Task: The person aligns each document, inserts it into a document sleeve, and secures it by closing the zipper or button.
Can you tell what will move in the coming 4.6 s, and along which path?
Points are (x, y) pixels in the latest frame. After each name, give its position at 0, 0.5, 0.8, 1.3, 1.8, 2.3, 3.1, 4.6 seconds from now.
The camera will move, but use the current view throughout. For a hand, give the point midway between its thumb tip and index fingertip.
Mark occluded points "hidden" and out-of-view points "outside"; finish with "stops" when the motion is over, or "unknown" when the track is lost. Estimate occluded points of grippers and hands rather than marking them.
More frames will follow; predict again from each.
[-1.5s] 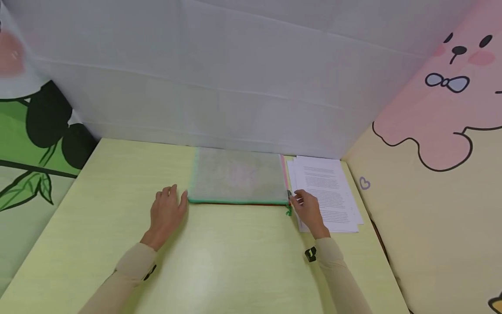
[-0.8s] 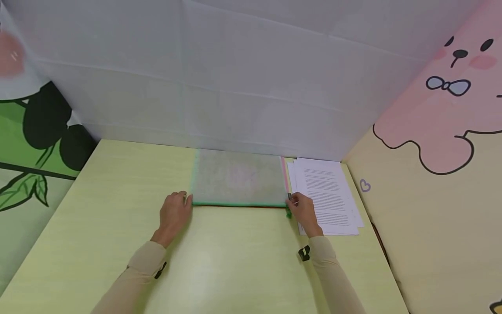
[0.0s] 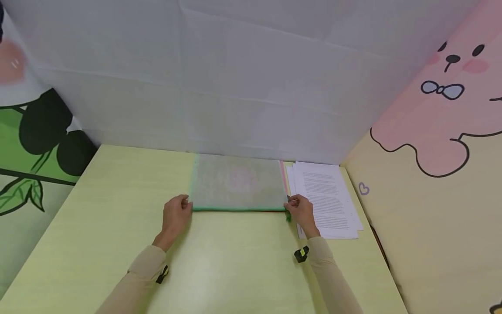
translucent green zipper document sleeve: (238, 183) (239, 186) (238, 189) (238, 195) (236, 201) (233, 208) (229, 214) (225, 219)
left hand: (184, 199) (184, 204) (184, 207) (183, 214) (182, 225) (183, 237) (183, 255) (191, 269)
right hand: (279, 202) (281, 204) (281, 205) (282, 209) (282, 212) (281, 214) (281, 214) (278, 206)

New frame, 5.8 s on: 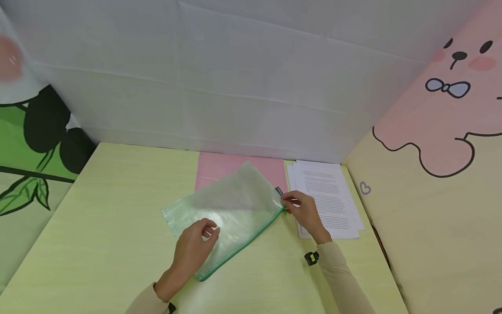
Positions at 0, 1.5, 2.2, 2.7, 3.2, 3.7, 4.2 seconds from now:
translucent green zipper document sleeve: (224, 217) (221, 218) (220, 219) (220, 220) (220, 222) (220, 225) (223, 232)
left hand: (212, 229) (251, 197) (262, 193) (260, 194) (258, 195) stops
right hand: (275, 200) (267, 199) (265, 198) (264, 197) (265, 202) (265, 198) (265, 194)

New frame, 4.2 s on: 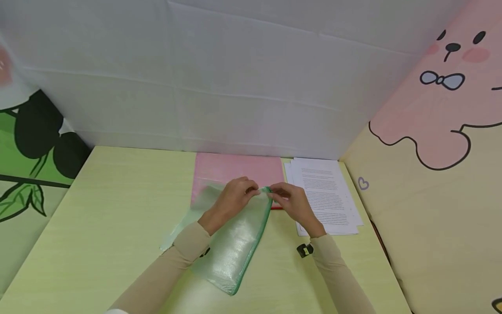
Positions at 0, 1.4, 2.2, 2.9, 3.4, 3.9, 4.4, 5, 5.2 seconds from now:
translucent green zipper document sleeve: (220, 232) (227, 237) (227, 238) (230, 236) (233, 235) stops
left hand: (252, 193) (255, 191) (254, 190) (250, 187) (248, 187) (244, 183) (241, 181) (234, 176) (233, 175)
right hand: (262, 193) (262, 189) (263, 190) (266, 196) (267, 200) (270, 206) (273, 214) (279, 224) (280, 226)

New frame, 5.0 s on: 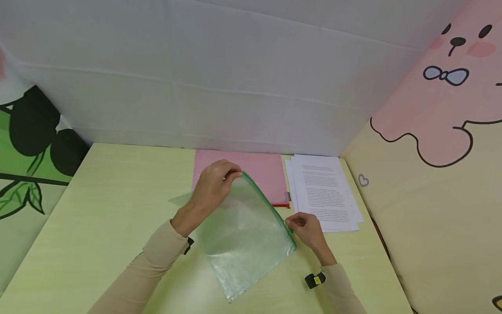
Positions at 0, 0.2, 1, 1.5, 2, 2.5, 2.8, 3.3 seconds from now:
translucent green zipper document sleeve: (235, 231) (234, 230) (232, 226) (228, 222) (229, 223) (229, 224) (237, 236) (239, 236)
left hand: (235, 174) (233, 173) (226, 168) (221, 163) (226, 167) (229, 170) (236, 180) (238, 181)
right hand: (279, 222) (281, 224) (289, 233) (289, 234) (288, 235) (277, 220) (273, 215) (268, 209)

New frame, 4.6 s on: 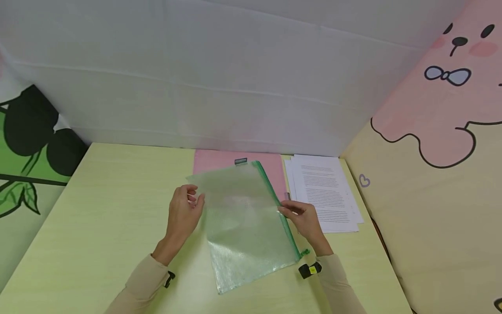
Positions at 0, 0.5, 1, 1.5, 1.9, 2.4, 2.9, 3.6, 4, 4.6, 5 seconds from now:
left hand: (194, 192) (196, 214) (197, 217) (196, 216) (195, 215) (201, 211) (219, 207) (239, 203) (250, 202) (264, 203) (273, 201)
right hand: (273, 207) (274, 207) (274, 210) (269, 217) (270, 219) (275, 216) (289, 208) (306, 202) (313, 201) (323, 201) (329, 201)

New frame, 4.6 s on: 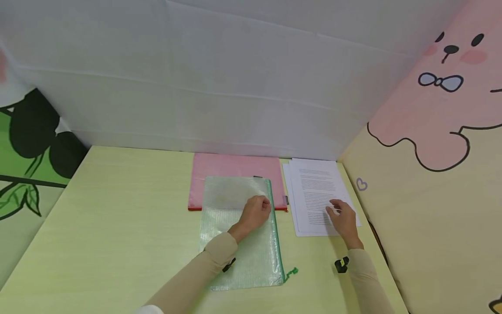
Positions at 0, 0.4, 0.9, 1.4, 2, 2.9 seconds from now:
left hand: (263, 205) (271, 204) (278, 207) (286, 209) (292, 216) (292, 216)
right hand: (321, 204) (327, 204) (332, 205) (335, 208) stops

